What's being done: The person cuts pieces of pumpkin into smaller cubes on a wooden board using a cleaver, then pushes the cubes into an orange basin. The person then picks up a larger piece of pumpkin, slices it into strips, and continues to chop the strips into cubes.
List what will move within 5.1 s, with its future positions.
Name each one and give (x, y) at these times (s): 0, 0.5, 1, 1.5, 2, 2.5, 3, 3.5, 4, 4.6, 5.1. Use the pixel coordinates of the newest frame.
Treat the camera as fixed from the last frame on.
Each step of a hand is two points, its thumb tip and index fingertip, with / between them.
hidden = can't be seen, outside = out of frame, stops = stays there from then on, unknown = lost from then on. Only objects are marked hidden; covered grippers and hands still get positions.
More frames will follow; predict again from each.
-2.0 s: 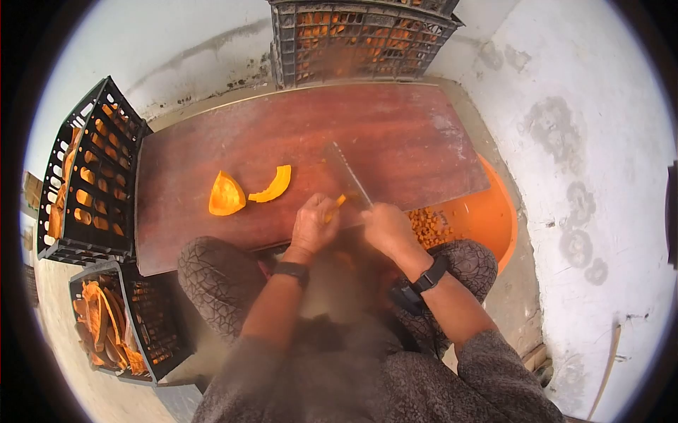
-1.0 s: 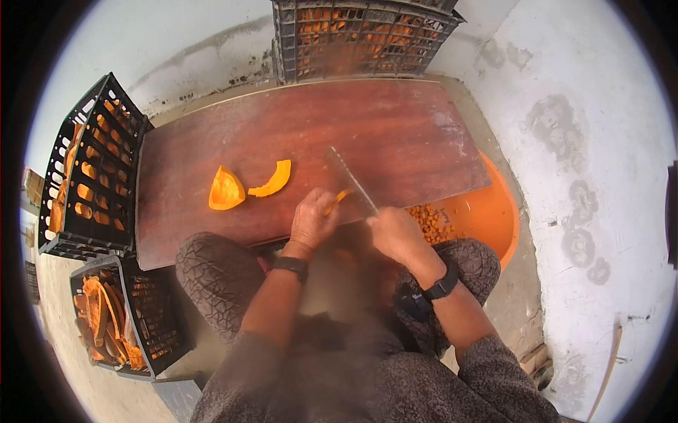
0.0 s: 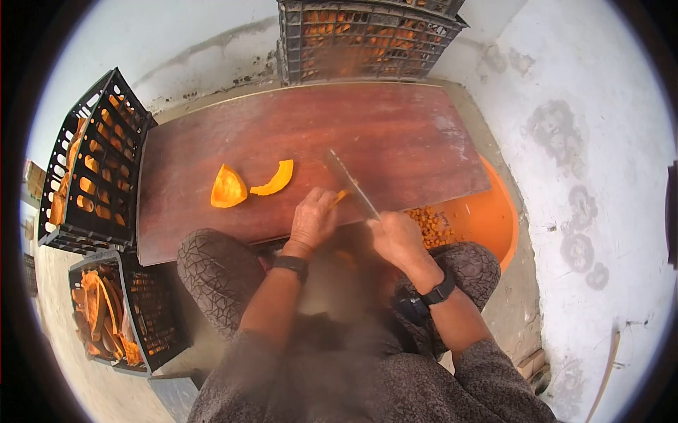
steel cleaver: (353, 186) (344, 179) (356, 172) (350, 188) (350, 171) (351, 189) (348, 192) (349, 174) (336, 168) (345, 187) (336, 185)
right hand: (371, 222)/(379, 230) (364, 215)/(370, 220) (370, 210)/(378, 216) (369, 224)/(378, 231) (361, 207)/(366, 214) (368, 227)/(377, 235) (368, 233)/(370, 236) (364, 213)/(365, 217) (355, 208)/(355, 209) (365, 225)/(373, 232) (363, 228)/(363, 229)

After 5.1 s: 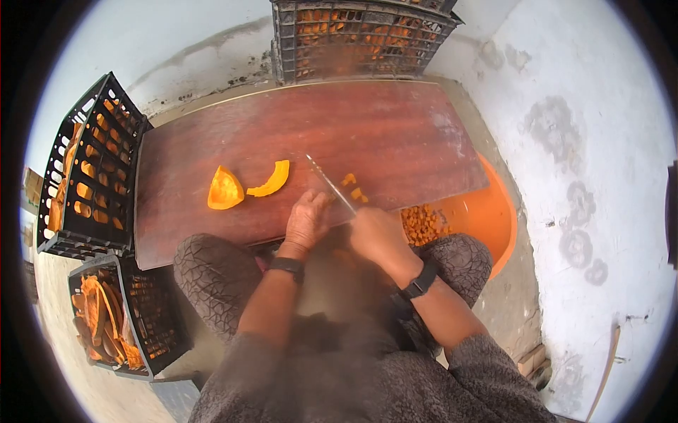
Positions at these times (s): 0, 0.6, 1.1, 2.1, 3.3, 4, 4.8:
steel cleaver: (333, 185) (344, 182) (341, 193) (337, 188) (354, 186) (348, 188) (348, 188)
curved pumpkin strip: (272, 181) (272, 181) (272, 181) (272, 181) (283, 178) (322, 201) (331, 204)
curved pumpkin strip: (276, 185) (276, 185) (276, 185) (276, 185) (287, 180) (314, 193) (272, 200)
left hand: (326, 206)/(329, 200) (327, 205)/(332, 200) (325, 206)/(328, 202) (325, 206)/(328, 199) (285, 191)/(279, 177) (314, 203)/(313, 188) (329, 234)/(336, 205)
right hand: (360, 228)/(360, 229) (362, 220)/(369, 226) (360, 233)/(369, 239) (359, 229)/(362, 232) (370, 223)/(376, 227) (365, 223)/(374, 227) unknown

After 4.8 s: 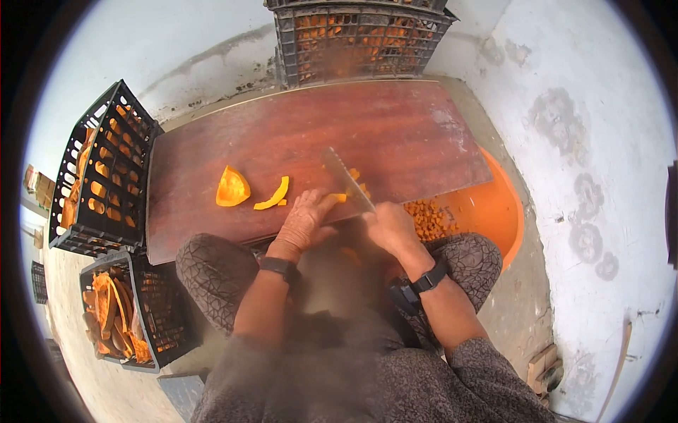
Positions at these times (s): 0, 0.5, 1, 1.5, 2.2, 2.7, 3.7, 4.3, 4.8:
steel cleaver: (348, 182) (348, 182) (350, 181) (349, 180) (344, 183) (341, 188) (347, 168) (344, 186) (335, 170)
left hand: (331, 227)/(337, 199) (321, 218)/(336, 202) (320, 207)/(326, 196) (321, 204)/(325, 192) (324, 206)/(332, 197) (324, 207)/(329, 197) stops

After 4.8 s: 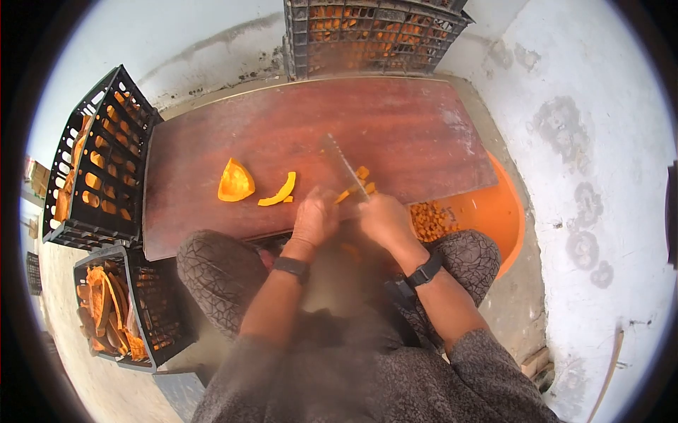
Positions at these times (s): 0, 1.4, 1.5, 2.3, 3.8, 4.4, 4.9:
steel cleaver: (346, 168) (352, 167) (355, 168) (351, 189) (343, 190) (351, 173) (350, 191)
right hand: (364, 207)/(369, 214) (368, 208)/(372, 212) (369, 206)/(375, 211) (371, 229)/(378, 233) (366, 233)/(371, 233) (367, 213)/(376, 219) (371, 229)/(381, 232)

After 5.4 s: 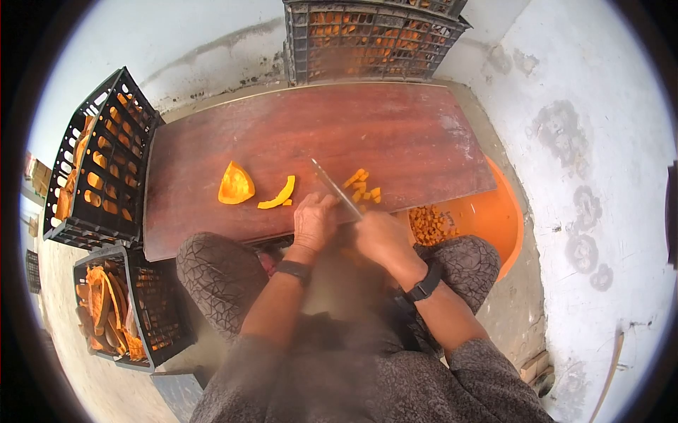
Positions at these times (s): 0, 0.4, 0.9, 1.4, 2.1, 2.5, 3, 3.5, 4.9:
steel cleaver: (337, 189) (342, 181) (349, 179) (345, 196) (335, 178) (358, 175) (357, 189) (350, 193) (337, 195)
curved pumpkin strip: (283, 196) (283, 196) (283, 196) (283, 196) (283, 196) (283, 196) (286, 191) (317, 195) (323, 207)
left hand: (330, 208)/(332, 205) (329, 210)/(333, 205) (331, 206)/(331, 201) (330, 206)/(332, 202) (327, 206)/(331, 200) (318, 195)/(321, 182) (290, 197)/(284, 186) (312, 204)/(316, 193) (318, 215)/(322, 209)
right hand: (361, 230)/(365, 232) (360, 219)/(364, 222) (366, 217)/(374, 224) (368, 233)/(376, 238) (355, 216)/(359, 219) (372, 215)/(377, 225) (370, 226)/(378, 231) (369, 227)/(380, 232) (360, 232)/(373, 236)

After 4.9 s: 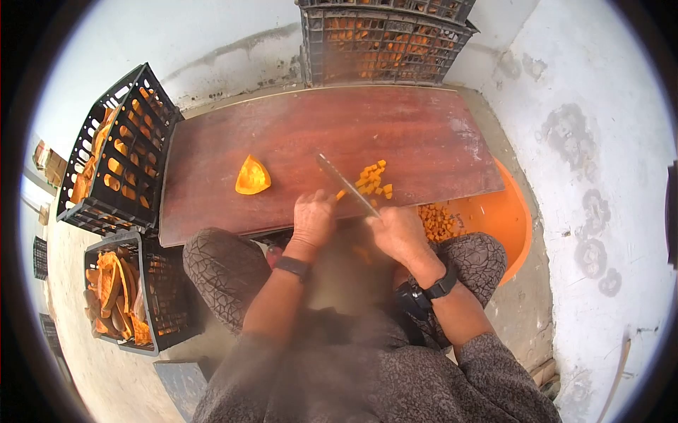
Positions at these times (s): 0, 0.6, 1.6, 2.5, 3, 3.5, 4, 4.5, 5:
steel cleaver: (349, 186) (351, 188) (350, 189) (346, 172) (349, 187) (343, 186) (353, 171) (349, 185) (340, 181)
right hand: (369, 221)/(382, 226) (370, 221)/(382, 226) (371, 222)/(383, 228) (365, 207)/(371, 213) (370, 221)/(382, 227) (366, 223)/(371, 226) (369, 207)/(376, 214) (371, 221)/(379, 227) (367, 219)/(367, 221)

